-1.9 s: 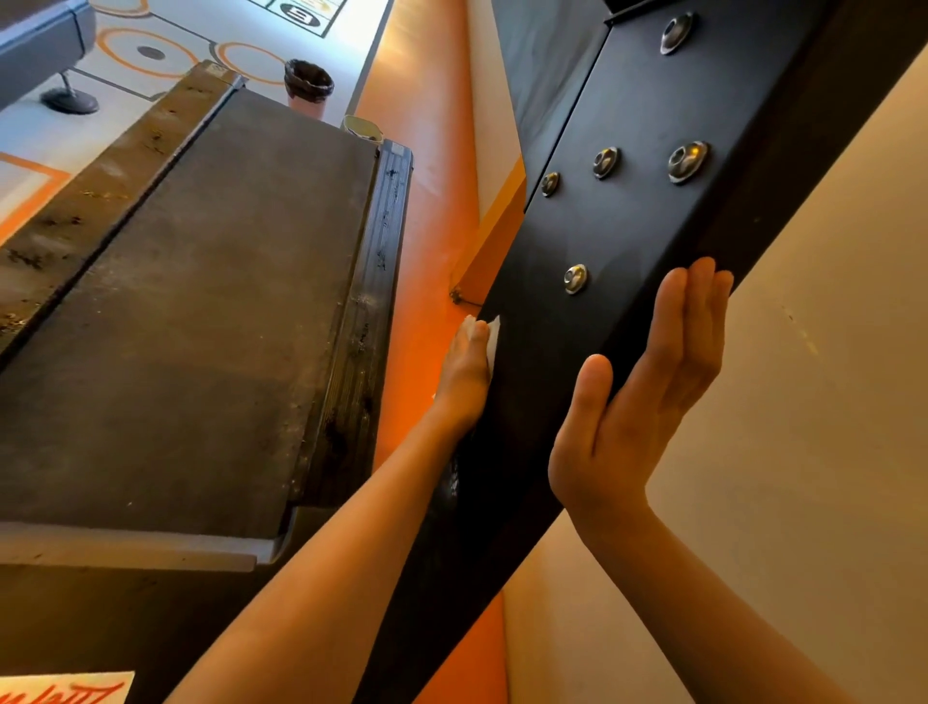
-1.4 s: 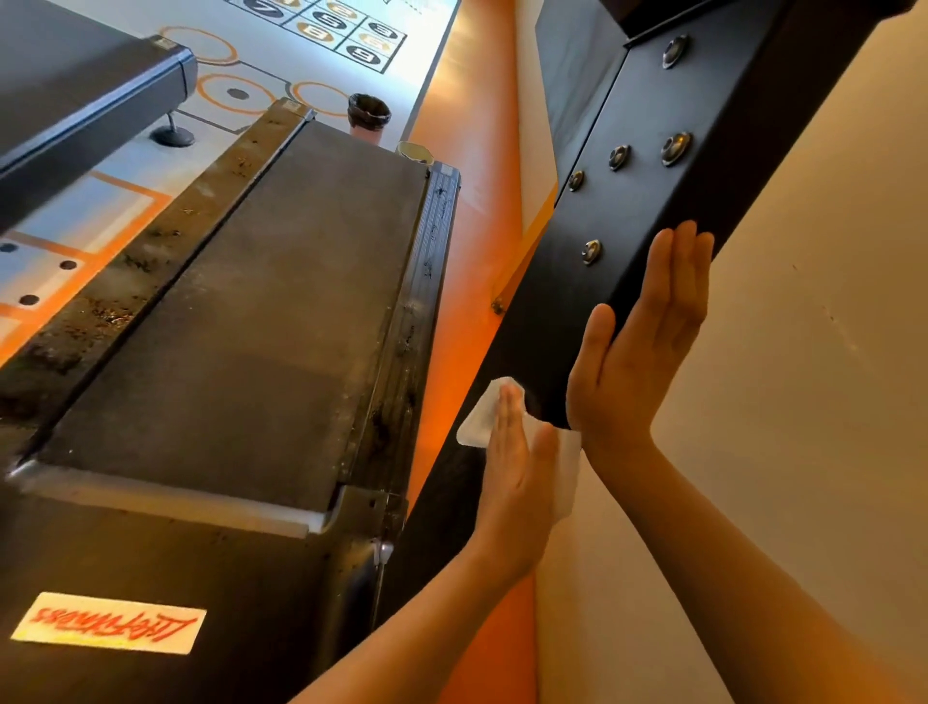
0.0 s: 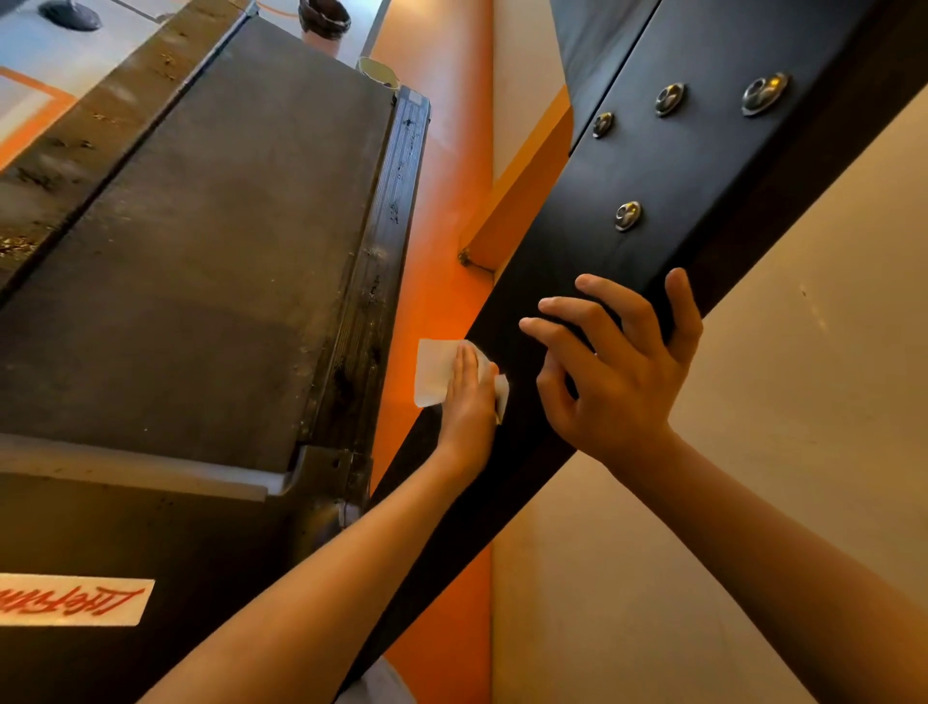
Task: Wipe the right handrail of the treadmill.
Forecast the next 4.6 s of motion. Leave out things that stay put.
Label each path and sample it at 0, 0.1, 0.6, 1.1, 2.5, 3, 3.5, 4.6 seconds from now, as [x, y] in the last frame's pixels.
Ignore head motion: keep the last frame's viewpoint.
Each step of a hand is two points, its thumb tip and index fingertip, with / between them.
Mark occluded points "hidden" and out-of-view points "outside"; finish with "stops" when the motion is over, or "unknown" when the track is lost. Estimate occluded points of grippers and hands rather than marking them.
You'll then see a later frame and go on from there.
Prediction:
white cleaning wipe: [451, 375] [453, 402] [457, 436] [449, 378] [435, 398] [427, 428] [435, 498] [404, 494]
left hand: [502, 350]/[469, 357] [485, 399]/[483, 419] [494, 432]/[472, 402] [467, 343]/[455, 335] [457, 369]/[440, 362] [450, 407]/[455, 394] [468, 483]/[446, 443] [422, 495]/[415, 464]
right hand: [552, 321]/[537, 307] [553, 320]/[539, 308] [555, 322]/[540, 307] [556, 321]/[540, 308] [519, 364]/[507, 360] [520, 369]/[505, 367] [532, 375]/[521, 362] [524, 372]/[514, 372]

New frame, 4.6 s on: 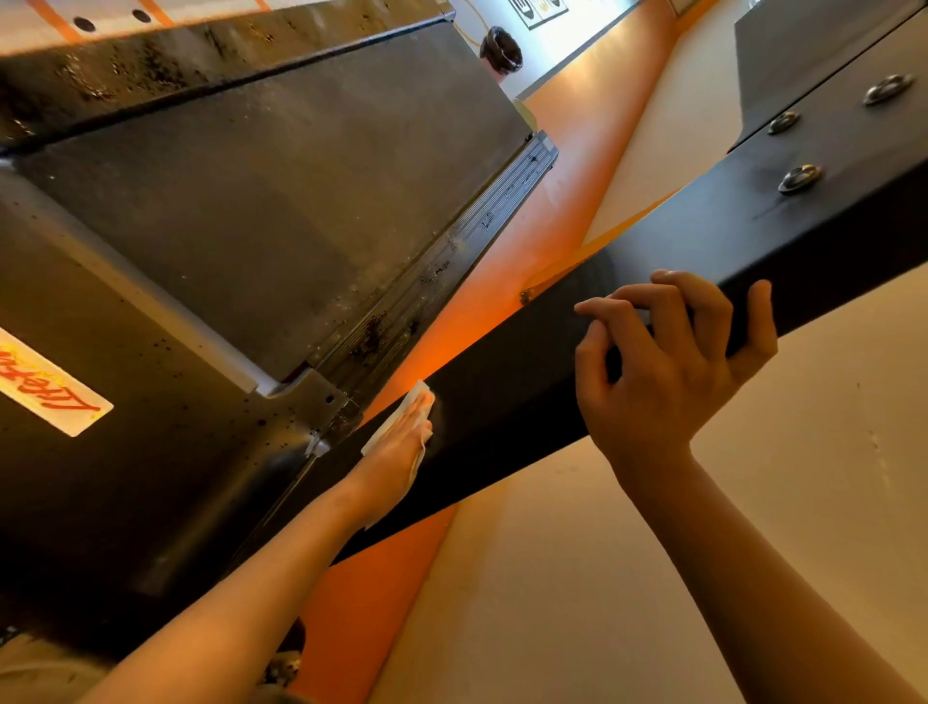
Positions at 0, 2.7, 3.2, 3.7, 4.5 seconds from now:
white cleaning wipe: [402, 421] [396, 409] [396, 396] [351, 447] [297, 500]
left hand: [421, 427]/[424, 401] [430, 397]/[422, 379] [422, 389]/[415, 382] [385, 433]/[380, 425] [328, 493]/[337, 473]
right hand: [616, 297]/[600, 303] [465, 378]/[472, 389] stops

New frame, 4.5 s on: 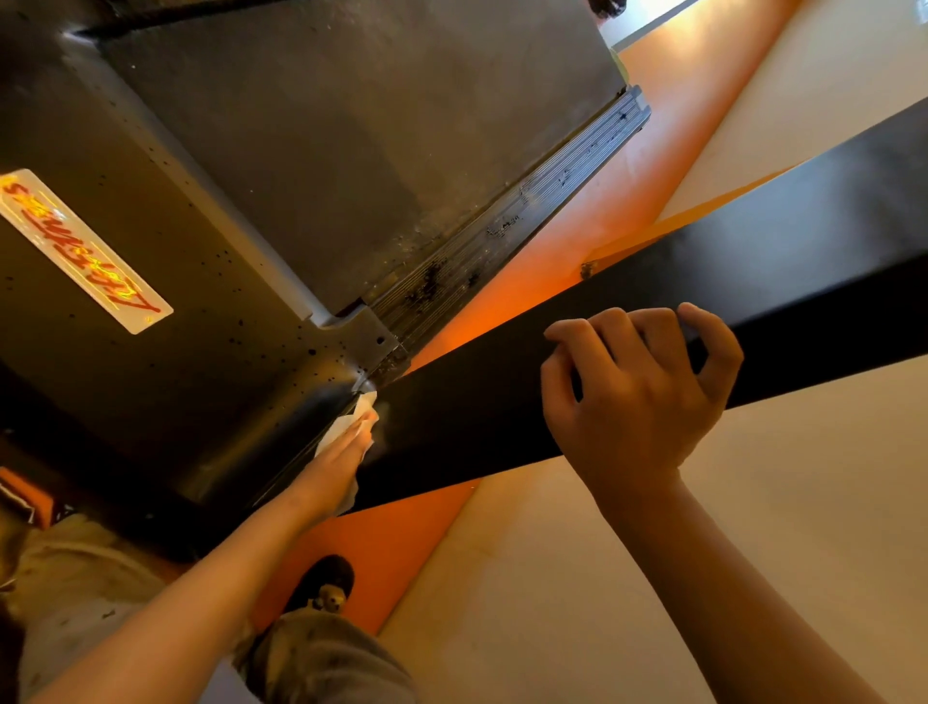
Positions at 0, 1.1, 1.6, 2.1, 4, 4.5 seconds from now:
white cleaning wipe: [345, 433] [428, 359] [441, 352] [367, 400] hidden [347, 404]
left hand: [377, 431]/[387, 412] [433, 363]/[433, 346] [471, 362]/[471, 342] [393, 402]/[390, 391] unknown
right hand: [581, 318]/[573, 329] [581, 320]/[572, 332] [580, 319]/[573, 332] [585, 317]/[575, 327] [493, 355]/[496, 363] [498, 355]/[500, 363]

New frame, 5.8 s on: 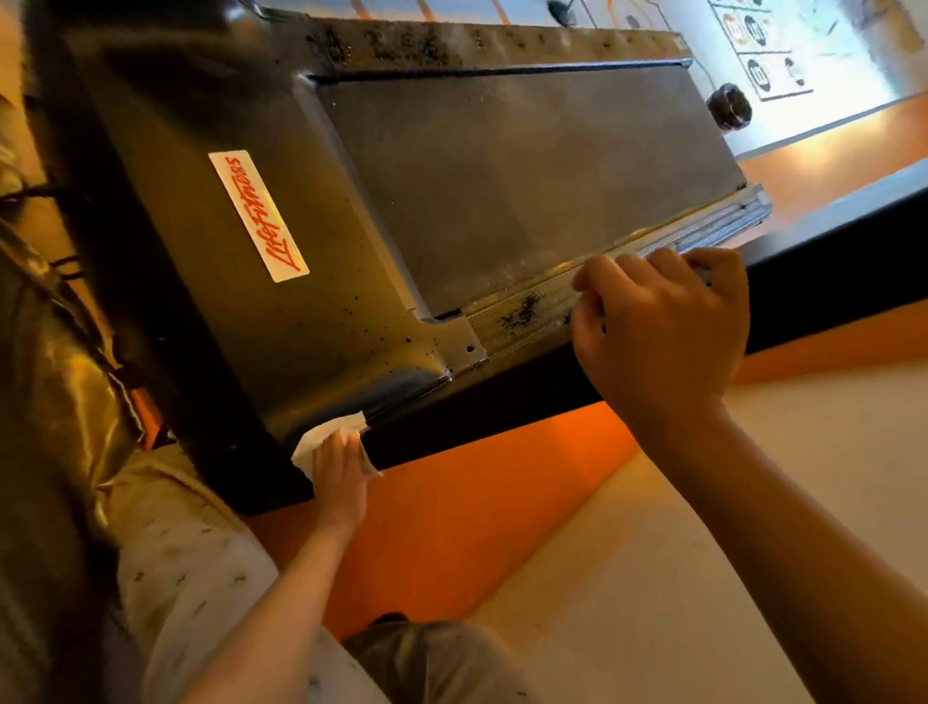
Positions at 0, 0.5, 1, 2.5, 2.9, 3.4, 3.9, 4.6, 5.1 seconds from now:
white cleaning wipe: [331, 441] [325, 459] [407, 421] [548, 357] [652, 324] [791, 261] outside outside outside
left hand: [382, 498]/[364, 443] [385, 464]/[350, 422] [446, 416]/[403, 379] [606, 332]/[577, 348] [684, 334]/[632, 298] [860, 241]/[767, 253] outside outside outside
right hand: [594, 262]/[601, 284] [606, 261]/[599, 289] [601, 261]/[602, 292] [846, 233]/[817, 228] outside outside outside outside outside

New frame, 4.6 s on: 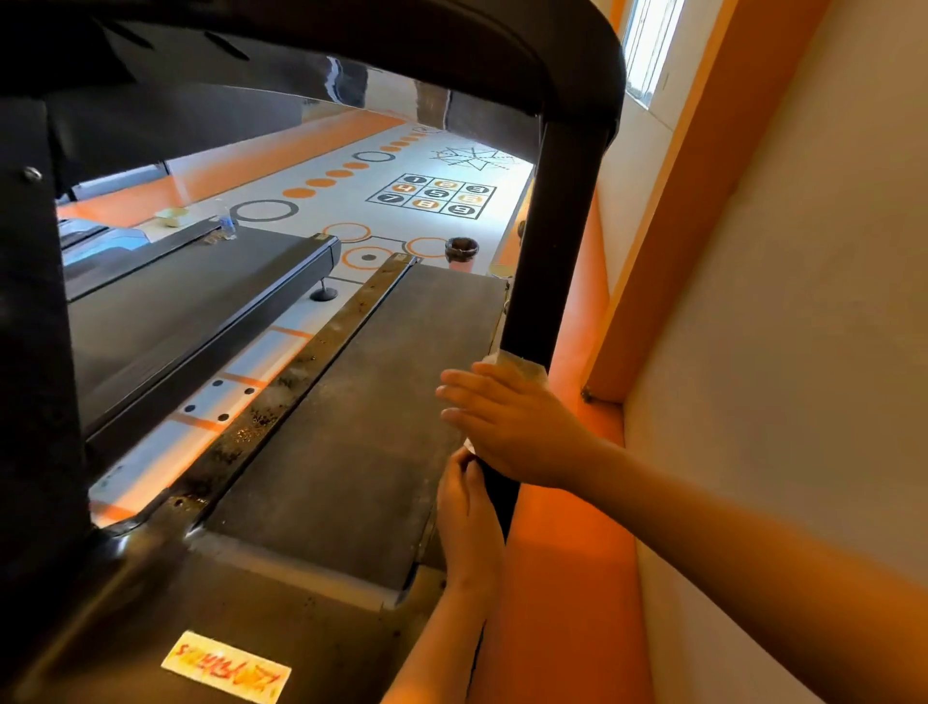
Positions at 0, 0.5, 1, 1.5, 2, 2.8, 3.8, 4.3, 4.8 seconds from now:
white cleaning wipe: [510, 375] [517, 321] [541, 260] [527, 175] [529, 249] [580, 267] [598, 185] [599, 225] [669, 160]
left hand: [472, 457]/[483, 441] [479, 387]/[488, 375] [491, 346]/[496, 339] [492, 350]/[503, 353] [491, 349]/[507, 349] [571, 242]/[566, 239] [569, 140]/[550, 141] [576, 157]/[552, 166] [658, 90]/[622, 95]
right hand: [471, 434]/[460, 413] [487, 383]/[494, 365] [489, 327]/[499, 314] [515, 210]/[505, 182] [495, 310]/[481, 273] [555, 263]/[570, 191] [630, 172]/[631, 159] [612, 187]/[592, 199] [698, 157]/[697, 159]

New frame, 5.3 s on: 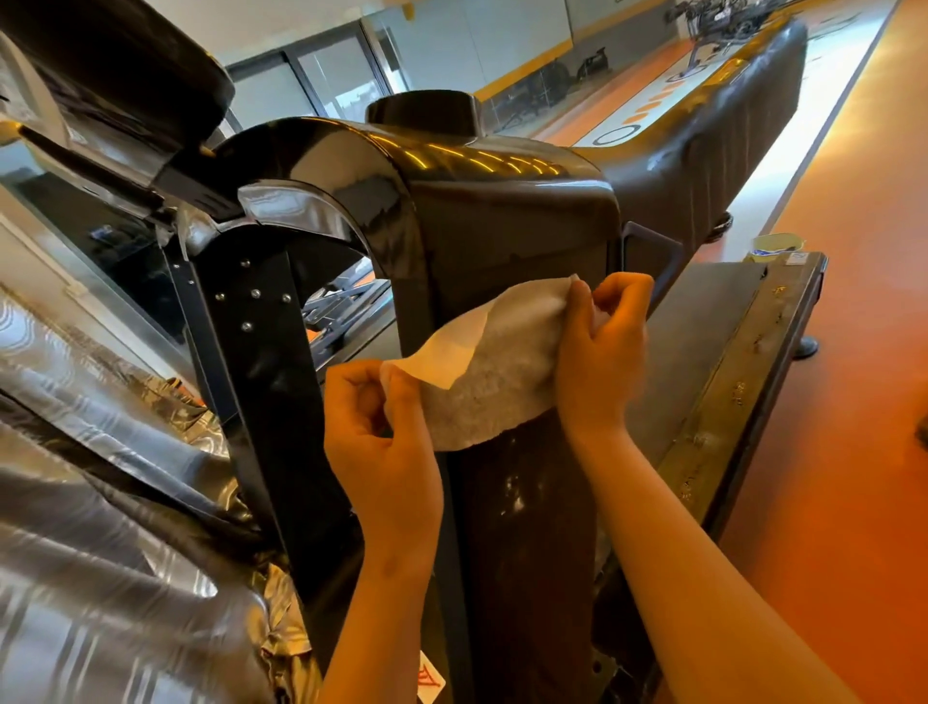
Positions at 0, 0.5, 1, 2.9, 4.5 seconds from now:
white cleaning wipe: [490, 367] [504, 362] [514, 338] [537, 374] [526, 465]
left hand: [397, 361]/[400, 373] [414, 370]/[416, 352] [429, 386]/[432, 351] [420, 397]/[432, 346] [450, 438]/[424, 370]
right hand: [580, 276]/[591, 294] [594, 300]/[568, 297] [456, 330]/[544, 276] [528, 352]/[548, 332] [489, 446]/[551, 413]

